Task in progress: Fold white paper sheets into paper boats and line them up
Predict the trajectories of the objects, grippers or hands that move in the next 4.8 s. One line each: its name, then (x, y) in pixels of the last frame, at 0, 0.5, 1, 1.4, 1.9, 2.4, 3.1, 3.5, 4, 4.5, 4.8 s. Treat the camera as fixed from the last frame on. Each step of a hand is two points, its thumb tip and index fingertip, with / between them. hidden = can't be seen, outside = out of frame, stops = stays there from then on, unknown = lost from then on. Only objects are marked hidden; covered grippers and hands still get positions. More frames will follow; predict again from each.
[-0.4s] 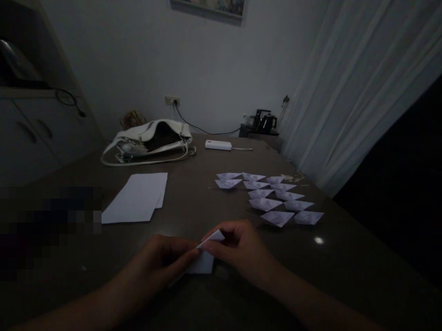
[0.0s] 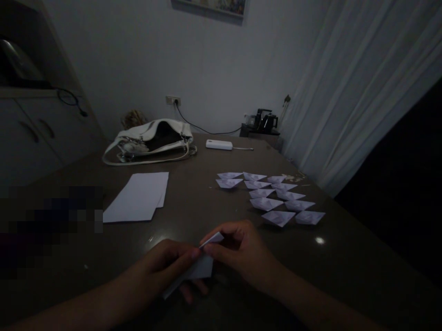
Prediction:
folded white paper: (200, 263) (202, 262) (202, 262) (199, 274) (203, 289) (216, 261) (219, 234) (202, 237) (202, 243) stops
left hand: (207, 251)/(210, 276) (214, 259)/(211, 280) (208, 256)/(208, 278) (203, 260)/(202, 274) (206, 263)/(198, 277) unknown
right hand: (201, 251)/(200, 247) (202, 244)/(204, 247) (207, 238)/(202, 247) (208, 238)/(198, 250) (199, 248)/(198, 254) (218, 220)/(216, 224) (232, 204)/(229, 206) (209, 239)/(205, 235) (208, 240)/(201, 245) (207, 240)/(203, 247) (210, 239)/(203, 243)

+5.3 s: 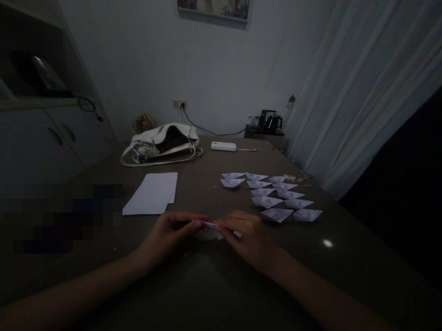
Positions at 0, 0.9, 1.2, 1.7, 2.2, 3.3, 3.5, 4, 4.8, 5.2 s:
folded white paper: (211, 229) (211, 226) (210, 197) (213, 194) (215, 199) (210, 195) (211, 192) (214, 189) stops
left hand: (206, 224)/(209, 220) (204, 219)/(204, 218) (202, 189)/(203, 192) (203, 191)/(205, 195) (212, 203)/(215, 200) (213, 203)/(213, 185) (204, 188)/(204, 183) (205, 190)/(204, 198) (204, 190)/(204, 193) (205, 192)/(202, 195)
right hand: (218, 228)/(210, 231) (223, 218)/(223, 218) (218, 189)/(221, 191) (227, 183)/(226, 186) (226, 184)/(222, 190) (214, 193)/(216, 197) (219, 190)/(220, 194) stops

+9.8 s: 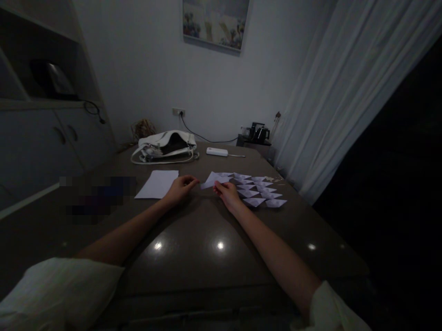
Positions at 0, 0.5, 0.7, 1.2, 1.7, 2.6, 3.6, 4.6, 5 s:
folded white paper: (211, 180) (211, 180) (210, 180) (211, 180) (213, 180) (210, 181) (210, 180) (209, 186) (212, 190)
left hand: (200, 180)/(199, 184) (202, 184)/(200, 189) (202, 184)/(200, 188) (203, 184)/(200, 188) (205, 187)/(205, 188) (202, 183)/(200, 184) (209, 188)/(206, 187) (204, 189)/(205, 180) (207, 193)/(208, 186)

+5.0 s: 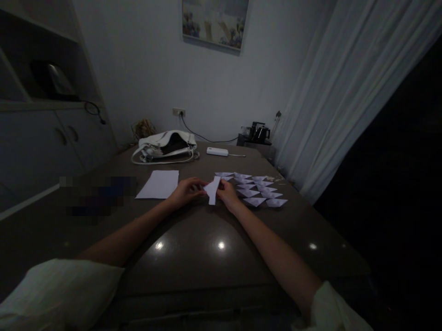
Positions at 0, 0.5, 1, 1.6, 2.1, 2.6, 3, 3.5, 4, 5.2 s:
folded white paper: (212, 189) (213, 192) (213, 194) (212, 193) (208, 187) (203, 180) (203, 180) (204, 182) (204, 184) (207, 191)
left hand: (208, 193)/(208, 186) (209, 196)/(210, 188) (210, 199)/(213, 187) (210, 197)/(212, 190) (207, 189)/(207, 187) (203, 181)/(202, 185) (204, 182)/(203, 184) (206, 185)/(206, 185) (206, 186)/(203, 178) (205, 186)/(205, 185)

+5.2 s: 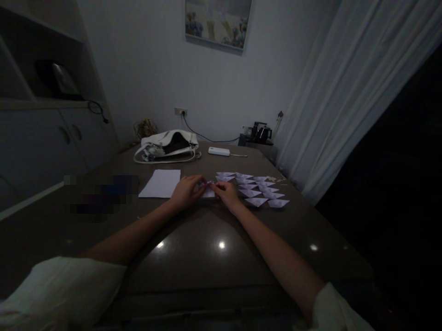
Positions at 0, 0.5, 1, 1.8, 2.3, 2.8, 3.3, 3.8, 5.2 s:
right hand: (210, 184)/(212, 191) (211, 183)/(213, 191) (211, 186)/(214, 192) (211, 184)/(214, 191) (208, 187)/(210, 192) (208, 187)/(210, 190) (210, 184)/(212, 187) (209, 185)/(209, 185) (206, 191)/(204, 186)

